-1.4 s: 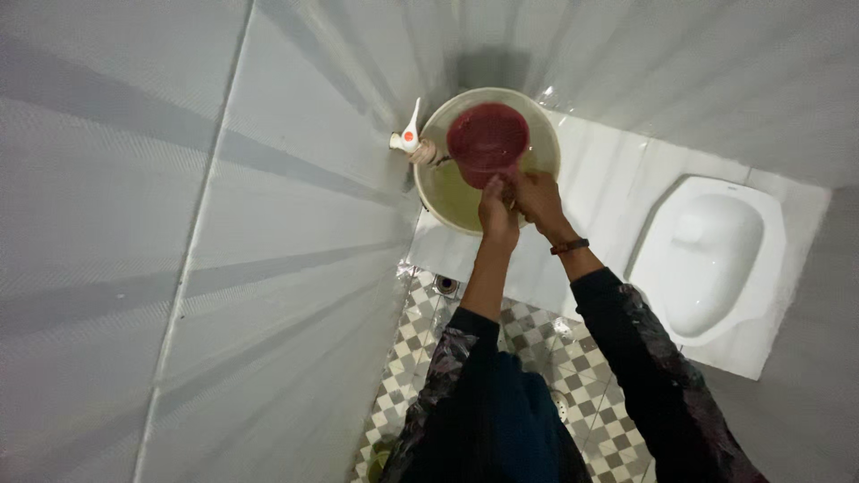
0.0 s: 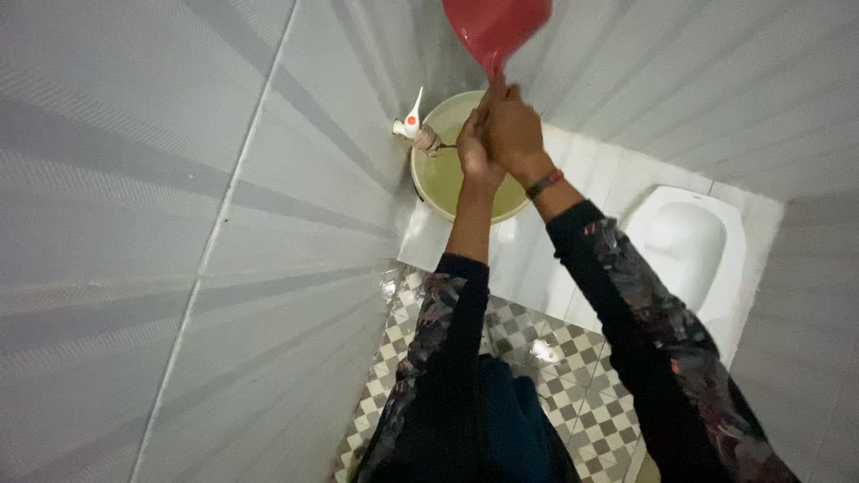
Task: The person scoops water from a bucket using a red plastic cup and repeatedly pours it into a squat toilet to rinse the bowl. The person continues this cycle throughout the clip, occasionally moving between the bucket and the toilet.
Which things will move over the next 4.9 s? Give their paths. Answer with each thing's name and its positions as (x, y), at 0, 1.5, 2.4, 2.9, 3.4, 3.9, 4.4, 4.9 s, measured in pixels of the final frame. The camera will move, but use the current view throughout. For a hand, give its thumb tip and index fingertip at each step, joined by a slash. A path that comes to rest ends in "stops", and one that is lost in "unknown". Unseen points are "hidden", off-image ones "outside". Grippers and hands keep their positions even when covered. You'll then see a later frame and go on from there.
red plastic cup with handle: (497, 21) (478, 177) (519, 130) (626, 150) (639, 178) (657, 182) (716, 177) (783, 199)
left hand: (473, 116)/(495, 96) (468, 189)/(478, 185) (544, 171)/(556, 167) (642, 188)/(646, 181) (661, 211)/(660, 205) (662, 211)/(664, 209) (724, 219)/(719, 219) (773, 246)/(770, 248)
right hand: (486, 117)/(500, 69) (478, 197)/(487, 194) (559, 168)/(543, 195) (652, 190)/(634, 208) (654, 214)/(648, 221) (681, 212)/(670, 214) (717, 223)/(710, 219) (747, 247)/(740, 236)

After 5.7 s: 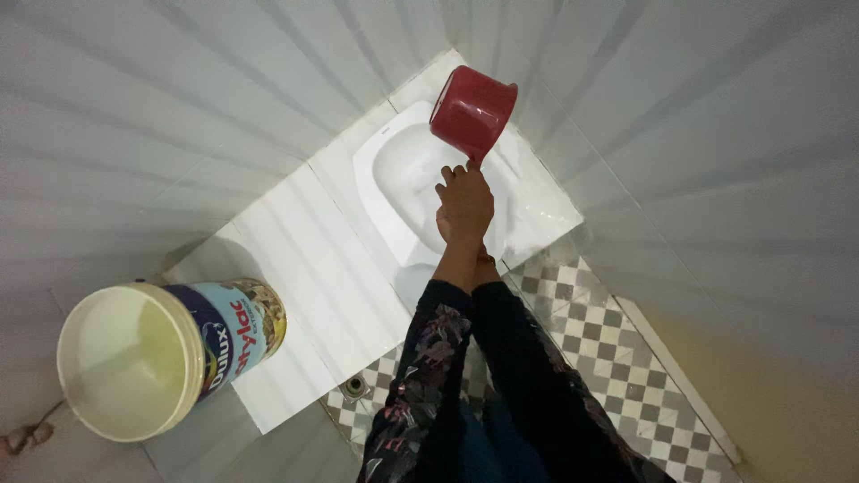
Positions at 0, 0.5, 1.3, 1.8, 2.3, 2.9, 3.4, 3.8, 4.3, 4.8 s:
red plastic cup with handle: (472, 111) (443, 106) (251, 136) (66, 277) (57, 328) (65, 270) outside outside outside (103, 351)
left hand: (477, 192)/(470, 173) (457, 198)/(453, 170) (311, 216)/(311, 193) (178, 332)/(163, 307) (145, 352)/(143, 337) (113, 287)/(127, 276) (27, 294)/(35, 270) (32, 301)/(42, 280) outside/(16, 357) (165, 375)/(189, 362)
right hand: (464, 215)/(453, 215) (456, 202)/(441, 203) (331, 199)/(315, 210) (149, 342)/(157, 332) (109, 369)/(96, 344) (160, 295)/(149, 278) (36, 289)/(61, 283) outside/(25, 319) outside/(8, 398) (165, 369)/(185, 394)

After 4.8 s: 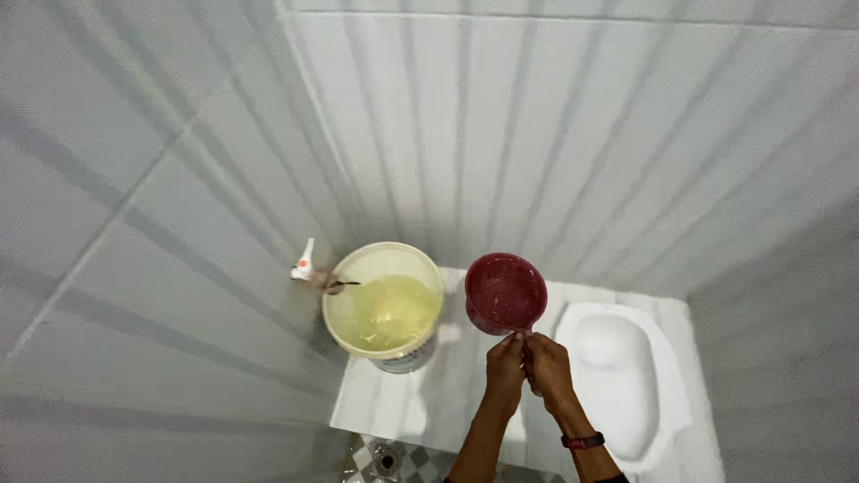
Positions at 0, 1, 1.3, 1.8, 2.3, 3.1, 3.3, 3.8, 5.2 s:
red plastic cup with handle: (505, 294) (721, 406) (753, 395) (814, 372) (833, 340) (539, 256) (435, 263) (386, 291) (373, 287)
left hand: (519, 334)/(534, 339) (725, 430)/(734, 435) (737, 413)/(748, 417) (766, 404)/(777, 395) (785, 411)/(793, 392) (536, 327)/(537, 310) (446, 323)/(447, 309) (383, 318)/(395, 313) (391, 303)/(394, 300)
right hand: (531, 332)/(523, 354) (720, 444)/(713, 453) (731, 421)/(733, 439) (777, 409)/(793, 420) (796, 414)/(807, 411) (541, 330)/(549, 321) (449, 330)/(451, 304) (389, 324)/(394, 320) (395, 314)/(395, 316)

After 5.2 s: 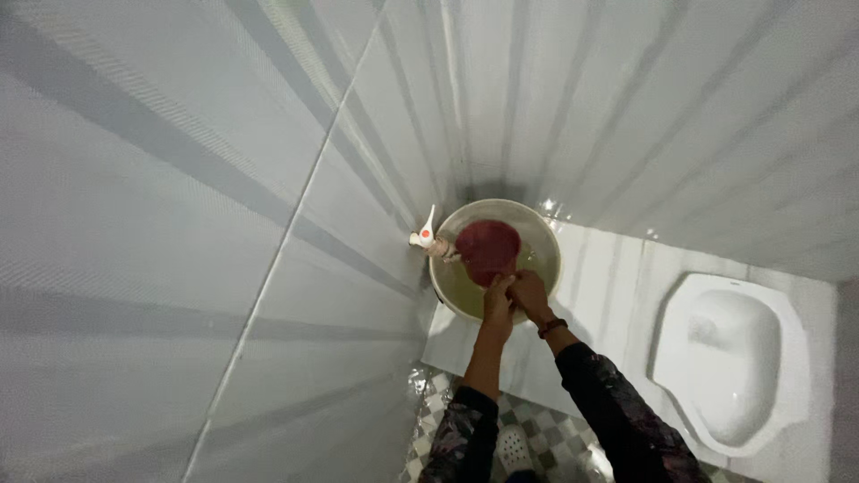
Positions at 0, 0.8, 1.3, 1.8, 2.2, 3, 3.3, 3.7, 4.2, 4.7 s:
red plastic cup with handle: (487, 252) (771, 266) outside outside outside outside outside outside outside outside
left hand: (511, 275)/(509, 269) (852, 363)/(831, 338) outside outside outside outside outside outside outside outside
right hand: (509, 283)/(507, 283) (788, 333)/(771, 344) outside outside outside outside outside outside outside outside

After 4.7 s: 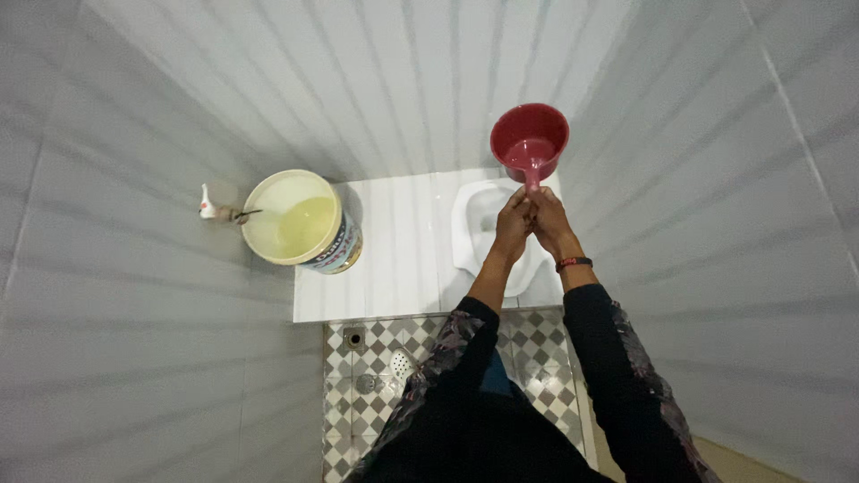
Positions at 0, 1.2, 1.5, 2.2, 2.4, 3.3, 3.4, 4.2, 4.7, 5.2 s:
red plastic cup with handle: (529, 142) (292, 193) (297, 203) (303, 216) (306, 222) (281, 204) (276, 198) (327, 128) (458, 130) (534, 171)
left hand: (526, 201)/(536, 188) (306, 221)/(316, 216) (300, 225)/(313, 220) (314, 228)/(323, 226) (314, 230)/(324, 230) (298, 212)/(306, 211) (295, 205)/(303, 203) (351, 151)/(366, 150) (471, 159)/(486, 156) (543, 195)/(551, 196)
right hand: (534, 186)/(532, 197) (301, 213)/(310, 211) (314, 231)/(319, 228) (328, 239)/(328, 234) (327, 244)/(329, 239) (307, 217)/(310, 223) (304, 211)/(305, 215) (344, 150)/(349, 171) (470, 158)/(470, 179) (544, 197)/(540, 211)

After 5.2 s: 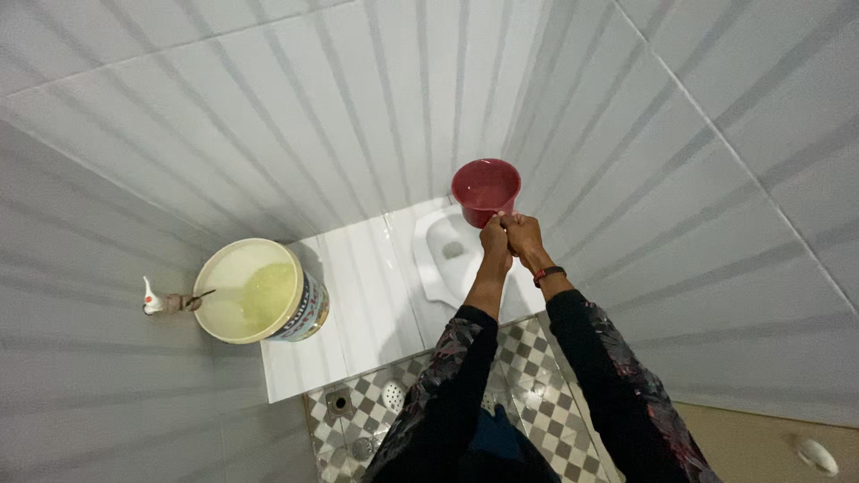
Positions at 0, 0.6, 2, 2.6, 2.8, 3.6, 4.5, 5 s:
red plastic cup with handle: (486, 192) (510, 210) (556, 149) (550, 137) (548, 143) (439, 149) (216, 247) (235, 273)
left hand: (499, 212)/(506, 212) (517, 229)/(526, 228) (537, 204)/(555, 195) (533, 198)/(549, 190) (533, 197)/(549, 189) (445, 193)/(448, 184) (240, 268)/(249, 259) (243, 290)/(253, 286)
right hand: (502, 214)/(501, 228) (523, 231)/(524, 246) (545, 200)/(552, 196) (543, 193)/(551, 194) (545, 186)/(553, 194) (456, 185)/(455, 202) (246, 262)/(252, 274) (248, 297)/(257, 302)

